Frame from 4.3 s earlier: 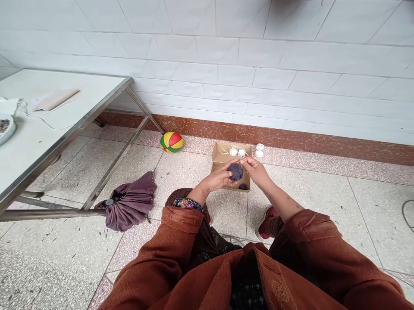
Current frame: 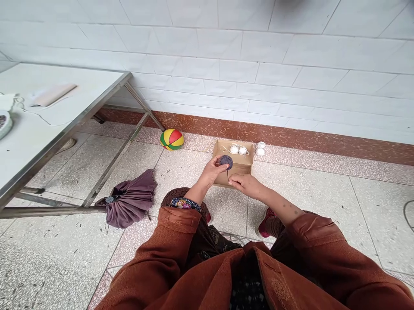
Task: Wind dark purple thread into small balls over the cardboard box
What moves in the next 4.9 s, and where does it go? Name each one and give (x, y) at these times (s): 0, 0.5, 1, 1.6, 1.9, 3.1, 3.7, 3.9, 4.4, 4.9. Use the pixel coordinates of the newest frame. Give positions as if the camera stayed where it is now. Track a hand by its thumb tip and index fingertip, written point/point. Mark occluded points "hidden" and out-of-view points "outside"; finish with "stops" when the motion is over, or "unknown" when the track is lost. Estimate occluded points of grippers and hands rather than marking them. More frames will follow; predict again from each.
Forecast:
large dark purple yarn ball: (226, 163) (240, 176) (228, 164) (241, 175) (236, 169) (239, 170) (232, 167) (238, 176) (229, 162) (239, 172)
left hand: (230, 166)/(227, 158) (240, 180)/(242, 160) (232, 166)/(229, 160) (241, 178)/(243, 159) (236, 173)/(241, 160) (238, 174)/(241, 162) (235, 174)/(234, 164) (240, 181)/(242, 167) (232, 166)/(231, 158) (240, 177)/(243, 165)
right hand: (230, 182)/(230, 185) (243, 162)/(243, 167) (231, 180)/(232, 185) (243, 161)/(244, 166) (241, 167)/(239, 171) (238, 167)/(239, 170) (237, 167)/(238, 171) (240, 163)/(243, 167) (233, 174)/(232, 178) (241, 162)/(241, 166)

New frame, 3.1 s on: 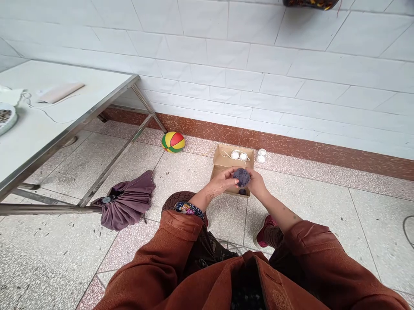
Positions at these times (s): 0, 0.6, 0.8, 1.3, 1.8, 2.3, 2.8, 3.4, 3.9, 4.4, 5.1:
large dark purple yarn ball: (241, 177) (234, 173) (240, 183) (232, 168) (241, 179) (239, 173) (233, 173) (235, 171) (233, 171) (240, 176) (231, 166)
left hand: (240, 181)/(243, 169) (237, 181)/(236, 170) (241, 188)/(244, 174) (235, 172)/(233, 164) (242, 184)/(245, 172) (238, 178)/(239, 167) (235, 179)/(232, 164) (235, 175)/(236, 165) (235, 174)/(237, 165) (238, 179)/(243, 167) (232, 170)/(231, 163)
right hand: (239, 173)/(240, 176) (239, 174)/(240, 178) (242, 169)/(245, 173) (234, 181)/(233, 184) (244, 169)/(244, 173) (241, 174)/(240, 177) (239, 176)/(239, 179) (239, 176)/(238, 181) (241, 173)/(240, 176) (243, 169)/(241, 174) (238, 181)/(238, 185)

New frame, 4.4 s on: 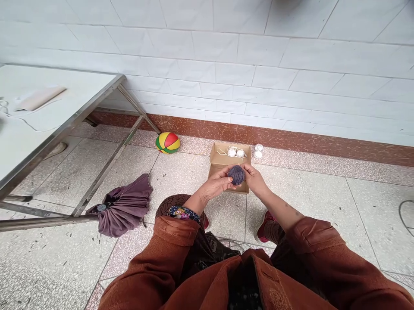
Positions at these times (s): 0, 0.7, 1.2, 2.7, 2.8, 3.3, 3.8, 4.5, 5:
large dark purple yarn ball: (236, 175) (226, 165) (238, 175) (232, 209) (234, 214) (238, 215) (250, 236) (232, 216) (251, 234)
left hand: (233, 179)/(238, 166) (227, 170)/(226, 163) (235, 180)/(239, 165) (228, 217)/(233, 200) (229, 222)/(234, 197) (233, 224)/(241, 201) (244, 246)/(251, 213) (233, 228)/(230, 203) (248, 244)/(252, 220)
right hand: (239, 168)/(237, 173) (233, 180)/(234, 185) (242, 167)/(244, 169) (235, 199)/(236, 198) (237, 198)/(238, 196) (251, 221)/(251, 217) (254, 204)/(255, 207) (237, 247)/(238, 249) (255, 221)/(253, 223)

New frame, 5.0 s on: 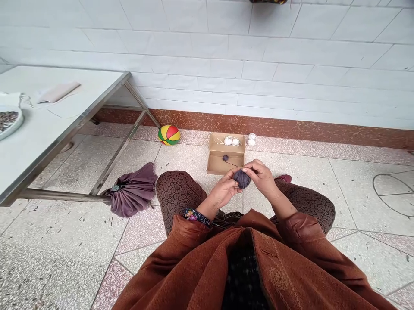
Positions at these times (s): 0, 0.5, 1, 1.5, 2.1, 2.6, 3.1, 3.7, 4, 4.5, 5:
large dark purple yarn ball: (241, 178) (241, 178) (229, 171) (239, 180) (237, 174) (238, 179) (242, 180) (230, 176) (238, 184) (231, 176) (230, 176)
left hand: (239, 184)/(242, 170) (238, 179)/(241, 164) (231, 175)/(228, 164) (235, 182)/(240, 168) (236, 175)/(236, 169) (241, 182)/(240, 172) (241, 186)/(245, 170) (234, 182)/(231, 167) (240, 191)/(238, 169) (232, 182)/(231, 167) (231, 181)/(229, 167)
right hand: (244, 168)/(243, 172) (242, 166)/(243, 169) (234, 184)/(234, 188) (242, 170)/(242, 175) (238, 179)/(235, 181) (241, 174)/(238, 176) (244, 171)/(245, 173) (234, 192)/(234, 195) (238, 178)/(238, 181) (238, 181)/(237, 184) (236, 185)/(234, 187)

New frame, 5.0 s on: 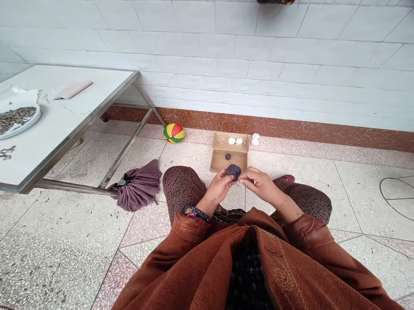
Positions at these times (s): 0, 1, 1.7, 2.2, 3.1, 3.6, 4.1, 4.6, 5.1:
large dark purple yarn ball: (234, 172) (226, 168) (244, 184) (230, 172) (231, 173) (243, 184) (233, 173) (233, 169) (244, 179)
left hand: (235, 177)/(233, 164) (227, 173)/(226, 164) (241, 193)/(243, 168) (232, 177)/(231, 169) (231, 174)/(230, 169) (240, 188)/(241, 169) (236, 177)/(233, 168) (232, 171)/(234, 161) (242, 181)/(245, 165)
right hand: (240, 181)/(238, 182) (236, 190)/(235, 193) (241, 170)/(240, 174) (242, 185)/(242, 189) (239, 187)/(238, 192) (241, 171)/(240, 175) (238, 185)/(236, 187) (241, 178)/(241, 182) (244, 167)/(244, 171)

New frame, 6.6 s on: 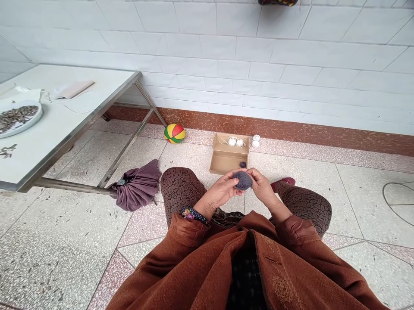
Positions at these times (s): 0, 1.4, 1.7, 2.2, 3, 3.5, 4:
large dark purple yarn ball: (242, 180) (237, 181) (239, 180) (238, 185) (237, 183) (231, 175) (240, 186)
left hand: (240, 181)/(245, 171) (242, 187)/(241, 172) (240, 185)/(241, 168) (243, 190)/(239, 169) (242, 189)/(238, 165) (236, 178)/(233, 170) (242, 190)/(240, 167)
right hand: (245, 175)/(245, 179) (242, 178)/(241, 180) (241, 180)/(240, 184) (243, 174)/(242, 177) (242, 170)/(240, 173) (239, 188)/(239, 192) (241, 171)/(240, 174)

